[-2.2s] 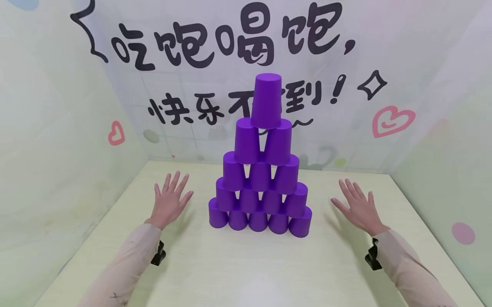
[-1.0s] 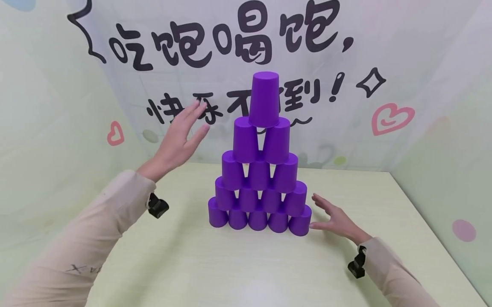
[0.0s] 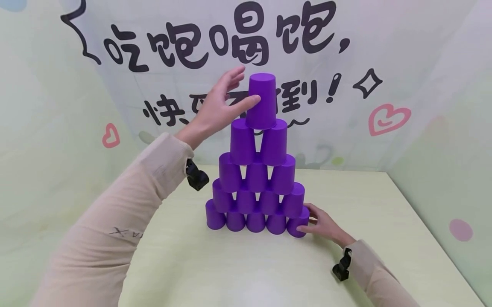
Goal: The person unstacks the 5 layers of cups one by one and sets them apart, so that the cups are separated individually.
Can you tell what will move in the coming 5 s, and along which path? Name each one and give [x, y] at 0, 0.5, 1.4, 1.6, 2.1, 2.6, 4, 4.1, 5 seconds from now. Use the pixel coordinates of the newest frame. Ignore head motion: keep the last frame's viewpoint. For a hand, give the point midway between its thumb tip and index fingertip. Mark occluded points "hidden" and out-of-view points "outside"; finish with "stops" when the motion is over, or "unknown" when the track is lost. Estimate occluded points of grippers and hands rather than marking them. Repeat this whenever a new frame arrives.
purple plastic cup: [261, 101] [262, 101] [260, 101] [255, 95] [210, 96] [157, 106] [152, 181] [152, 184] [152, 191]
left hand: [251, 80] [262, 81] [265, 85] [259, 80] [209, 80] [153, 92] [147, 175] [148, 178] [147, 187]

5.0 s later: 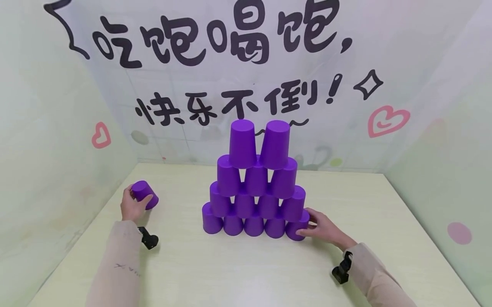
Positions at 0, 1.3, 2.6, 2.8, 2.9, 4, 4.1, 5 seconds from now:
purple plastic cup: [243, 143] [243, 143] [244, 145] [244, 145] [244, 145] [171, 146] [168, 154] [170, 196]
left hand: [140, 190] [180, 123] [247, 136] [247, 136] [246, 134] [168, 137] [165, 146] [167, 191]

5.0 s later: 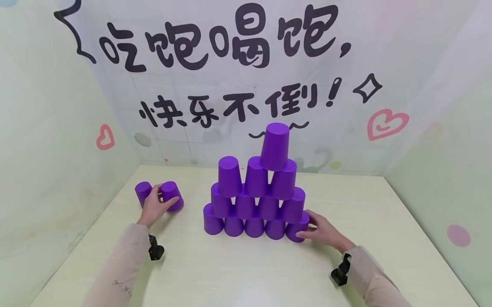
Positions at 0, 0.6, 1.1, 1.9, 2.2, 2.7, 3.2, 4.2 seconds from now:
left hand: [170, 192] [166, 191] [164, 192] [165, 180] [175, 162] [210, 139] [261, 128] [282, 132]

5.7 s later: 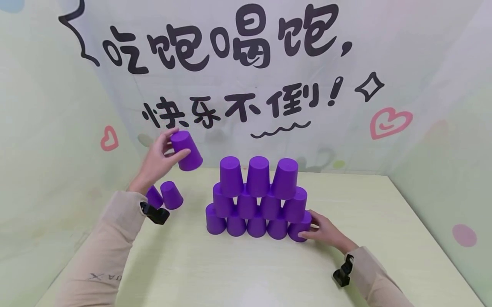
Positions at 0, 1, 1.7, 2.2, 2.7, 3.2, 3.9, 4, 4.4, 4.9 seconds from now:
purple plastic cup: [187, 151] [192, 193] stops
purple plastic cup: [231, 177] [231, 177] [231, 177] [231, 177] [231, 177] [231, 177] [232, 176] [231, 176] [231, 176] [212, 164]
left hand: [183, 138] [191, 186] [191, 187] [190, 185] [186, 160] [206, 149] [234, 167] [233, 167] [233, 167] [211, 153]

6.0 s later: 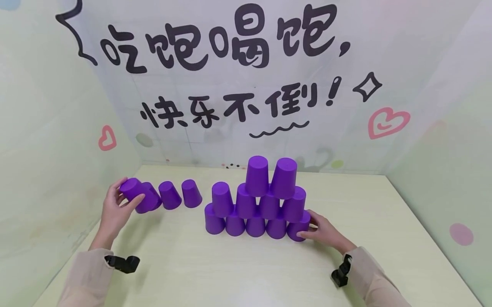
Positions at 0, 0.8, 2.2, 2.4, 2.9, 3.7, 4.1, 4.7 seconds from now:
purple plastic cup: [138, 195] [135, 213] [132, 211] stops
left hand: [132, 188] [130, 203] [122, 183] [134, 174] [196, 159] [261, 165] [264, 167] [265, 166]

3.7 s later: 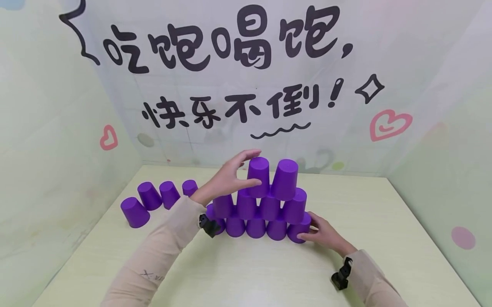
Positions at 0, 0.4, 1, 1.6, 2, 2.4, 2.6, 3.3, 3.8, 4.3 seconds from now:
purple plastic cup: [258, 177] [258, 178] [259, 177] [236, 165] [202, 164] [175, 181] [168, 191] [161, 211] stops
left hand: [262, 166] [265, 168] [266, 167] [241, 154] [204, 153] [177, 170] [169, 182] [159, 202] stops

